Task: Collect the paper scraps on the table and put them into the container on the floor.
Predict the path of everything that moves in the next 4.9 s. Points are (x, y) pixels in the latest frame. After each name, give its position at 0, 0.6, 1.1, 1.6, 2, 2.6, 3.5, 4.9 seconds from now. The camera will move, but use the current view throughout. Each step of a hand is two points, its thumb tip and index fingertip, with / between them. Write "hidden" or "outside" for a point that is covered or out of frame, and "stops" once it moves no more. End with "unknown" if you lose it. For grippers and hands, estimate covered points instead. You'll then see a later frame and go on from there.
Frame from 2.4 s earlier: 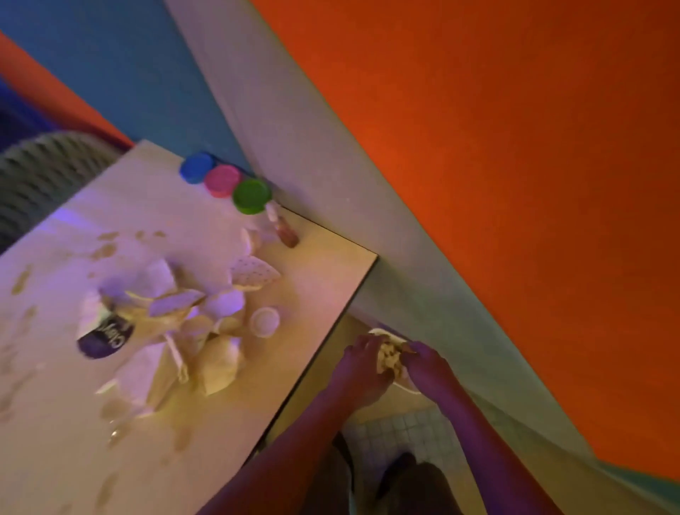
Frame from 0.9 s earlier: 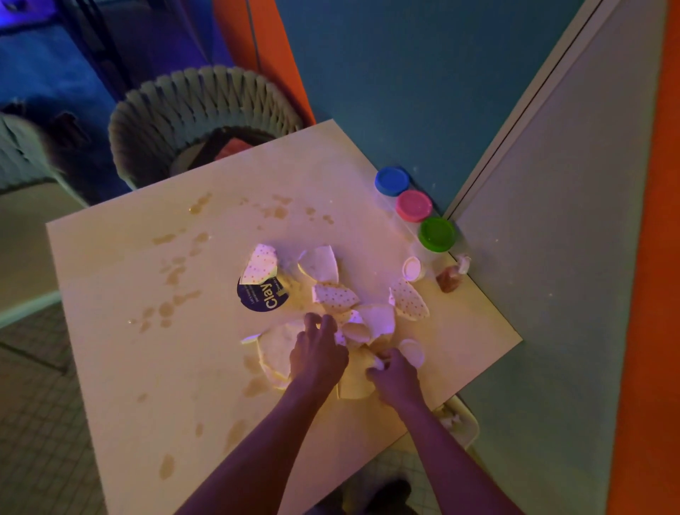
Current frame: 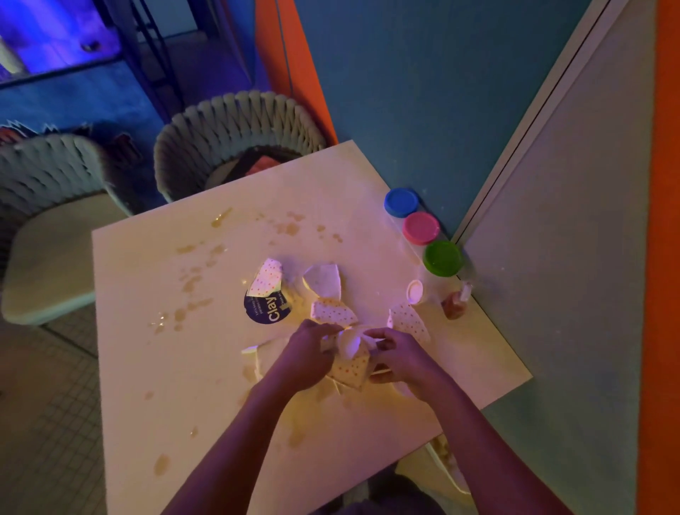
dotted paper cup piece with round base: (350, 358) (337, 354) (240, 348) (210, 375) (216, 389) (289, 382) outside (450, 427)
large white torn paper cup piece: (267, 356) (267, 356) (267, 356) (277, 368) (272, 369) (343, 368) outside (461, 440)
white plastic spoon: hidden hidden hidden hidden (264, 322) (279, 329) stops
left hand: (325, 356)/(344, 331) (330, 352)/(328, 337) (234, 356)/(234, 344) (202, 385)/(207, 370) (203, 400)/(210, 384) (279, 385)/(277, 345) outside (449, 429)/(449, 417)
right hand: (366, 356)/(361, 340) (336, 350)/(330, 324) (292, 327)/(303, 317) (268, 369)/(296, 334) (266, 372)/(288, 339) (344, 379)/(358, 358) outside (457, 447)/(466, 445)

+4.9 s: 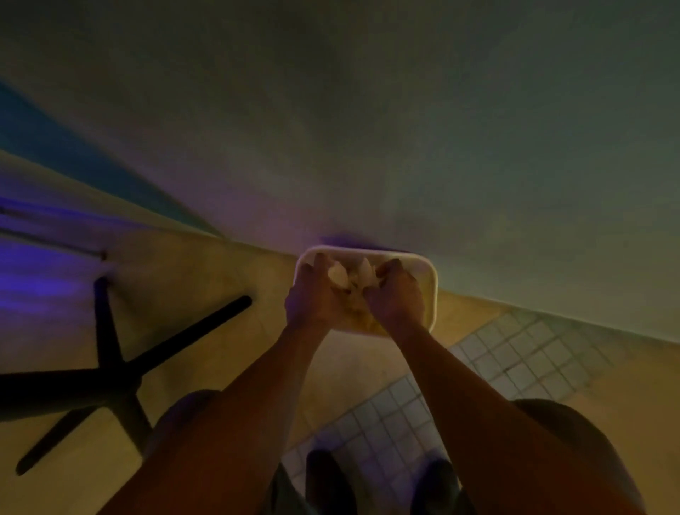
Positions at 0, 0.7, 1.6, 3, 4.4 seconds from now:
left hand: (338, 280)/(329, 266) (347, 302)/(342, 284) unknown

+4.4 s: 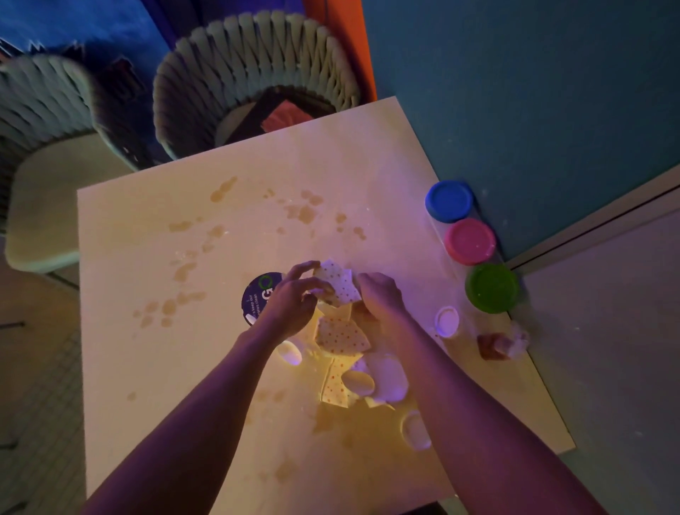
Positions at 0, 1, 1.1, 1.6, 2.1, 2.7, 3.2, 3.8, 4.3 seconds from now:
dotted paper scrap: (336, 282) (258, 307) (251, 320) (245, 358) (252, 391) (254, 410) (245, 415) (244, 411) (279, 404)
narrow dotted paper scrap: (341, 336) (330, 322) (326, 327) (340, 332) (332, 378) (325, 382) (323, 378) (326, 377) (365, 378)
small dotted paper cup piece with base: (345, 381) (345, 381) (345, 381) (345, 381) (345, 381) (312, 390) (310, 388) (311, 389) (349, 408)
left hand: (311, 295)/(331, 291) (269, 318)/(272, 297) (262, 330)/(267, 306) (260, 365)/(264, 339) (266, 395)/(270, 364) (267, 410)/(270, 381) (259, 414)/(264, 388) (256, 411)/(262, 381) (288, 408)/(283, 369)
right hand: (358, 276)/(354, 287) (301, 344)/(330, 298) (304, 356)/(326, 305) (316, 364)/(337, 315) (311, 424)/(329, 351) (309, 410)/(324, 364) (304, 410)/(322, 352) (306, 407)/(324, 362) (332, 391)/(358, 372)

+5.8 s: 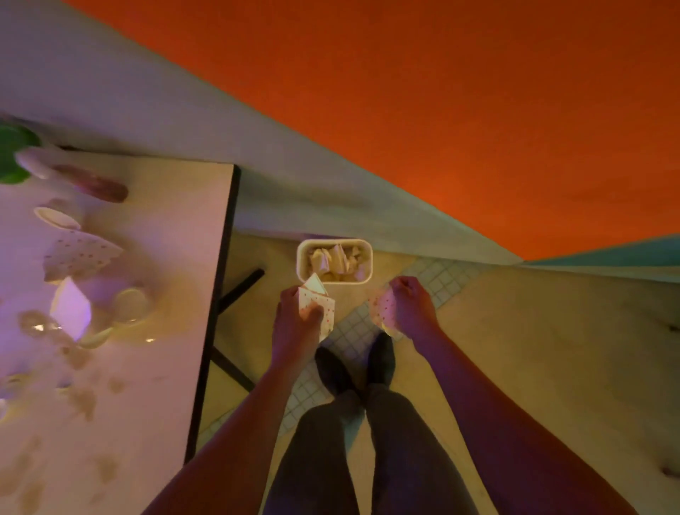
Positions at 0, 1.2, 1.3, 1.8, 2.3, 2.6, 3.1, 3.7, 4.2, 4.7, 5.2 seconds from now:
dotted paper scrap: (318, 310) (328, 258) (329, 255) hidden hidden hidden hidden hidden hidden hidden hidden
narrow dotted paper scrap: (385, 309) (340, 264) (341, 264) hidden hidden hidden hidden hidden hidden hidden hidden
small dotted paper cup piece with base: (389, 325) (340, 273) (341, 272) hidden hidden hidden hidden hidden hidden hidden hidden
white paper cup piece: (71, 309) (71, 309) (71, 309) (71, 309) (71, 309) (71, 309) (71, 309) (71, 309) (72, 312) (61, 302) (55, 303)
wide dotted paper scrap: (81, 255) (81, 255) (81, 255) (81, 255) (81, 255) (81, 255) (81, 255) (81, 255) (74, 255) (62, 262) (68, 262)
right hand: (394, 283)/(389, 283) (344, 254)/(344, 252) (344, 257)/(344, 251) (348, 252)/(349, 244) (348, 262)/(342, 256) (327, 267)/(313, 264) (233, 268)/(219, 263) (99, 268)/(106, 257) (70, 259)/(98, 242) (69, 265)/(84, 258) (71, 259)/(90, 258)

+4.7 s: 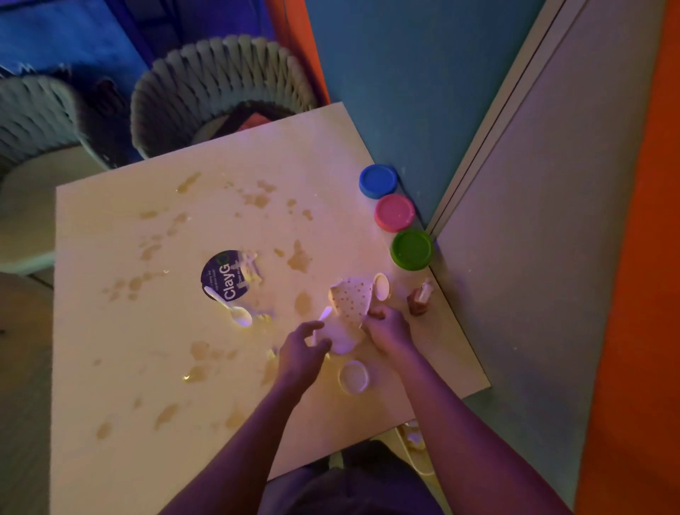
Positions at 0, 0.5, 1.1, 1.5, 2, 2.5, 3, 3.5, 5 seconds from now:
white paper cup piece: (337, 333) (335, 331) (289, 305) (263, 316) (179, 338) (160, 351) (176, 345) (173, 354) (272, 322)
wide dotted paper scrap: (352, 299) (351, 298) (318, 316) (287, 326) (210, 345) (190, 357) (203, 352) (201, 362) (289, 336)
small white paper cup bottom: (381, 287) (381, 287) (381, 287) (381, 287) (381, 287) (381, 287) (381, 287) (381, 287) (355, 298)
left hand: (332, 344)/(327, 329) (337, 350)/(318, 320) (284, 302)/(289, 300) (283, 315)/(280, 308) (200, 342)/(202, 325) (179, 352)/(179, 335) (193, 348)/(191, 330) (191, 356)/(189, 338) (286, 331)/(289, 312)
right hand: (361, 320)/(364, 315) (361, 312)/(364, 315) (334, 326)/(332, 328) (302, 330)/(305, 332) (276, 320)/(275, 319) (265, 320)/(262, 321) (283, 349)/(270, 351) (270, 350)/(271, 351) (372, 296)/(381, 286)

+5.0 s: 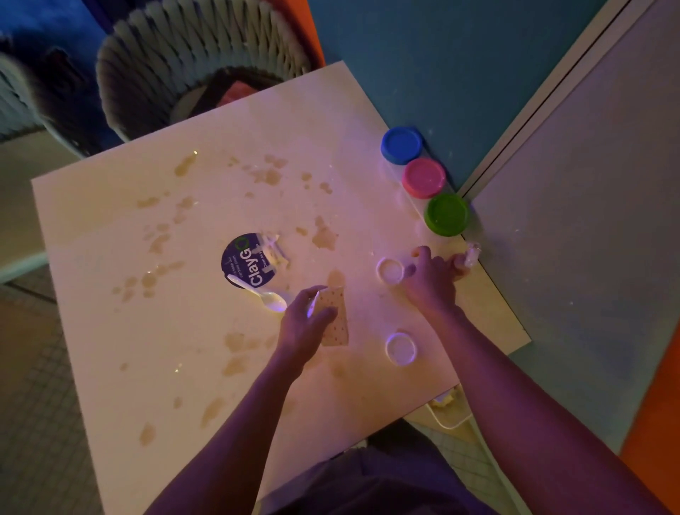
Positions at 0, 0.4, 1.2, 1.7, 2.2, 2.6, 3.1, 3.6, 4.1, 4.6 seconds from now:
white paper cup piece: (313, 304) (306, 312) (302, 320) (270, 335) (195, 361) (173, 377) (215, 339) hidden hidden hidden
wide dotted paper scrap: (331, 316) (326, 325) (323, 334) (292, 346) (221, 365) (198, 378) (233, 343) (363, 370) (472, 497) (477, 496)
small white paper cup bottom: (391, 271) (389, 282) (403, 351) (367, 330) (251, 284) (266, 282) (285, 279) (430, 376) outside hidden
round white paper cup base: (401, 348) (401, 348) (398, 351) (364, 331) hidden hidden hidden hidden hidden hidden
white plastic spoon: (260, 294) (260, 294) (260, 294) (260, 294) (240, 285) (237, 283) (272, 263) (420, 345) (520, 483) (503, 492)
left hand: (333, 312)/(329, 292) (326, 320)/(323, 299) (324, 330)/(319, 309) (292, 342)/(287, 319) (218, 361)/(213, 341) (196, 372)/(190, 355) (233, 338)/(227, 314) (365, 375)/(370, 339) (472, 503)/(489, 474) (478, 499)/(490, 477)
right hand: (411, 266)/(417, 256) (380, 292)/(392, 270) (390, 367)/(404, 327) (355, 340)/(365, 321) (245, 299)/(252, 286) (247, 291)/(252, 281) (275, 287)/(283, 284) (413, 372)/(421, 370) outside/(521, 513) outside/(506, 513)

